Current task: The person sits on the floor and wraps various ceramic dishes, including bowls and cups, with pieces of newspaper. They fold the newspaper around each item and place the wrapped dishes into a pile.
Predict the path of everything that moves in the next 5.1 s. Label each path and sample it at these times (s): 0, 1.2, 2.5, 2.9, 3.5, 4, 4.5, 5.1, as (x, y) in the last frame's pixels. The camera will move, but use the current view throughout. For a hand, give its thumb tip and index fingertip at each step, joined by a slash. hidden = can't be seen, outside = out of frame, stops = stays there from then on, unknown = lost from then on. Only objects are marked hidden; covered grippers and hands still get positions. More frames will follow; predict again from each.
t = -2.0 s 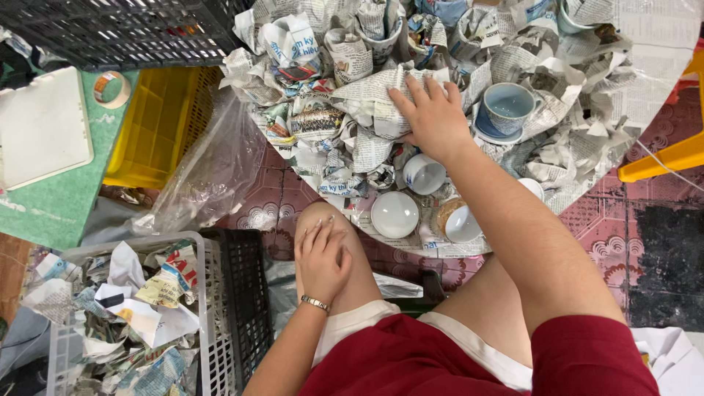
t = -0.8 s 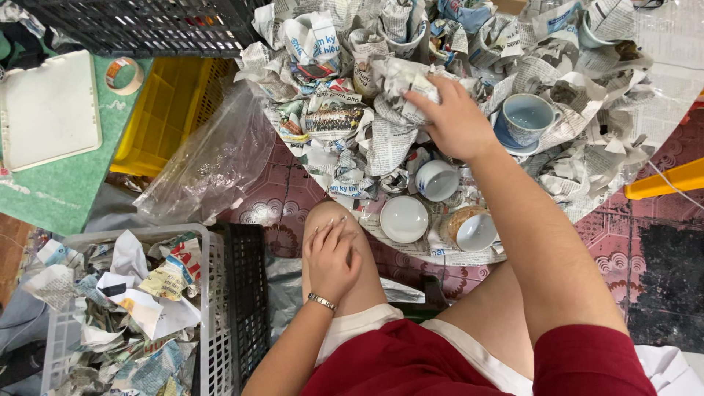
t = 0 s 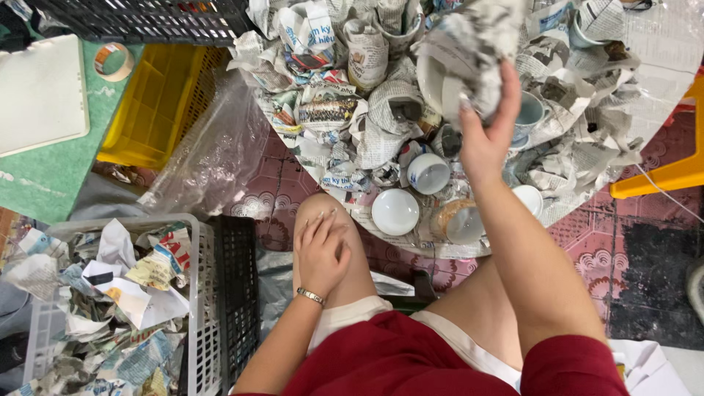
cream mug with dark blue pattern: (445, 79) (383, 300) (386, 322) (555, 175) (523, 20) (522, 12) (532, 28) (514, 71)
newspaper piece with long blue headline: (482, 49) (443, 239) (406, 267) (359, 243) (348, 244) (347, 249) (346, 248) (352, 246)
left hand: (344, 242)/(345, 227) (360, 303)/(373, 292) (378, 309)/(369, 288) (332, 279)/(331, 254) (338, 281)/(336, 259) (339, 280)/(338, 261) (333, 281)/(335, 259) (339, 281)/(340, 259)
right hand: (464, 106)/(509, 66) (488, 274)/(515, 251) (406, 323)/(396, 277) (580, 189)/(585, 162) (537, 31)/(538, 36) (533, 18)/(528, 36) (548, 39)/(567, 28) (542, 57)/(547, 56)

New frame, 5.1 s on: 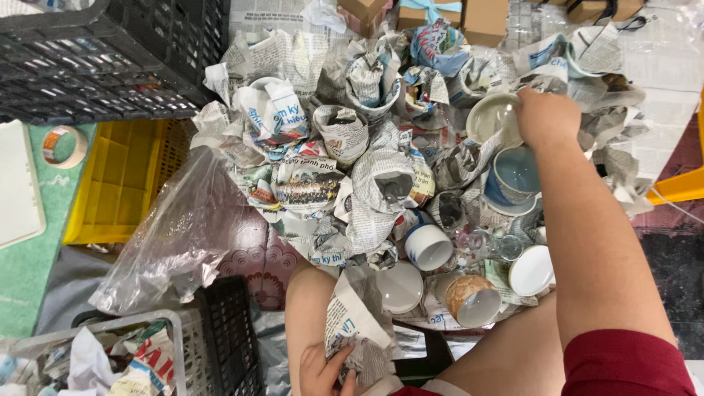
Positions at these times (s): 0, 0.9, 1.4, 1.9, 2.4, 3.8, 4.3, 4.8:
newspaper piece with long blue headline: (359, 328) (326, 346) (327, 379) (330, 379) outside outside outside outside
left hand: (350, 372)/(348, 346) outside/(326, 382) outside outside outside outside outside/(356, 388) outside
right hand: (521, 107)/(525, 104) outside/(357, 385) (383, 390)/(364, 375) (387, 370)/(371, 369) outside/(369, 381) (399, 382)/(382, 364) outside outside

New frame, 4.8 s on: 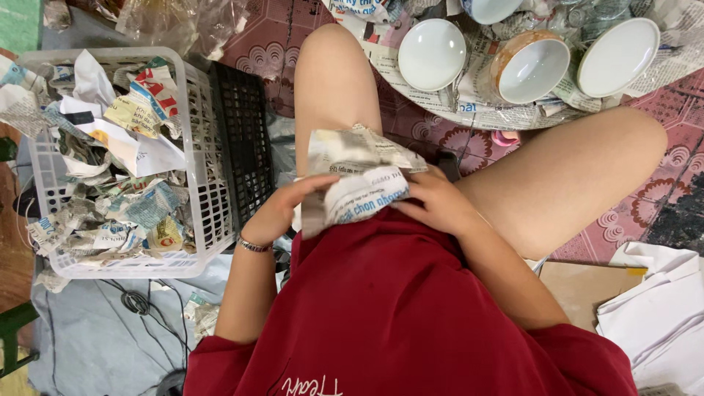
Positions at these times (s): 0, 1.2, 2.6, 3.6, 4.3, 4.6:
newspaper piece with long blue headline: (357, 179) (354, 150) (356, 144) (330, 156) stops
left hand: (294, 210)/(335, 176) (327, 193)/(323, 182) (371, 174)/(356, 132) (369, 180)/(356, 146) (334, 175)/(331, 146) (370, 195)/(360, 137)
right hand: (395, 207)/(390, 190) (411, 155)/(400, 150) (406, 165)/(396, 165) (375, 196)/(352, 186) (375, 204)/(348, 188) (391, 212)/(366, 204)

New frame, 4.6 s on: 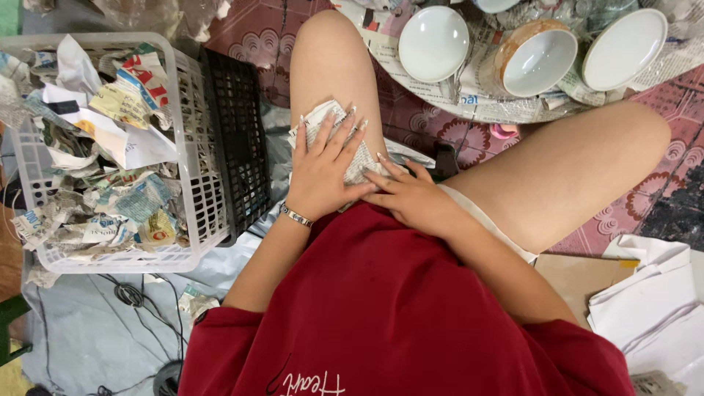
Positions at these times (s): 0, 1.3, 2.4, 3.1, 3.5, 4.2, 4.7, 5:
newspaper piece with long blue headline: (336, 148) (335, 136) (331, 132) (429, 161) (417, 108) (494, 97) hidden hidden
orange bowl stacked on ribbed beige cup: (536, 59) (536, 59) (536, 59) (536, 59) (551, 77) (616, 107) (560, 89) (563, 76)
left hand: (371, 187)/(362, 128) (343, 196)/(331, 152) (309, 122)/(295, 131) (425, 170)/(428, 166) (414, 121)/(423, 120) (482, 104)/(462, 114) (479, 111)/(466, 100) (475, 128)/(467, 93)
right hand: (391, 205)/(366, 197) (373, 156)/(367, 144) (346, 114)/(367, 112) (462, 169)/(466, 160) (495, 109)/(551, 86) (549, 119)/(608, 116) (499, 117)/(542, 104) (498, 109)/(540, 93)

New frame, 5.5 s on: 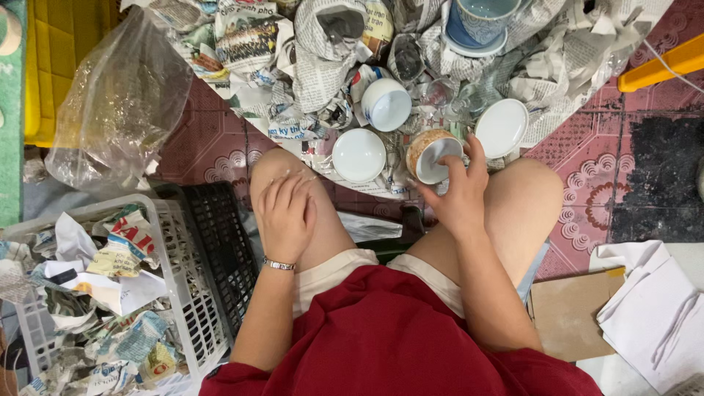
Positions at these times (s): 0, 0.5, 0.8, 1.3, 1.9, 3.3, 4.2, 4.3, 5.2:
orange bowl stacked on ribbed beige cup: (435, 156) (410, 155) stops
small white bowl: hidden hidden hidden hidden hidden (374, 260) (354, 154) (356, 151) (346, 152)
torn newspaper piece with dense text: (331, 29) (331, 29) (321, 21) outside (378, 81) (378, 230) (372, 243) (373, 242) (377, 238)
left hand: (311, 200)/(309, 181) (311, 195)/(305, 177) (307, 197)/(302, 182) (299, 198)/(298, 187) (296, 200)/(295, 184) (359, 253)/(353, 225) (349, 166)/(337, 147) (351, 163)/(340, 145) (337, 176)/(314, 149)
right hand: (419, 186)/(442, 160) (392, 132)/(401, 90) (314, 58)/outside (335, 15)/outside (420, 71)/(409, 67) (415, 207)/(401, 212) (391, 232)/(398, 234) (391, 230)/(399, 234) (400, 222)/(399, 225)

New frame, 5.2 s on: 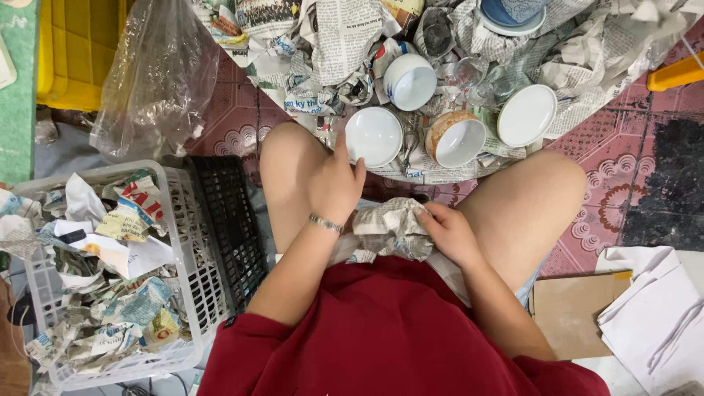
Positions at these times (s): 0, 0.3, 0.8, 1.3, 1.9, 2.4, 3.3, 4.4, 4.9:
torn newspaper piece with dense text: (393, 228) (371, 249) (309, 246) (311, 254) (305, 232) (305, 224) (306, 226) (309, 236) (305, 229)
left hand: (361, 160)/(341, 130) (358, 244)/(348, 192) (296, 245)/(279, 216) (283, 240)/(283, 217) (319, 255)/(332, 238) (330, 237)/(334, 205) (289, 268)/(293, 257) (293, 248)/(284, 242) (318, 262)/(313, 245)
right hand: (418, 214)/(416, 216) (390, 220)/(382, 207) (332, 254)/(328, 195) (354, 235)/(333, 231) (364, 254)/(356, 246) (366, 235)/(343, 233) (376, 246)/(344, 236) (340, 228)/(341, 219) (339, 224)/(342, 215)

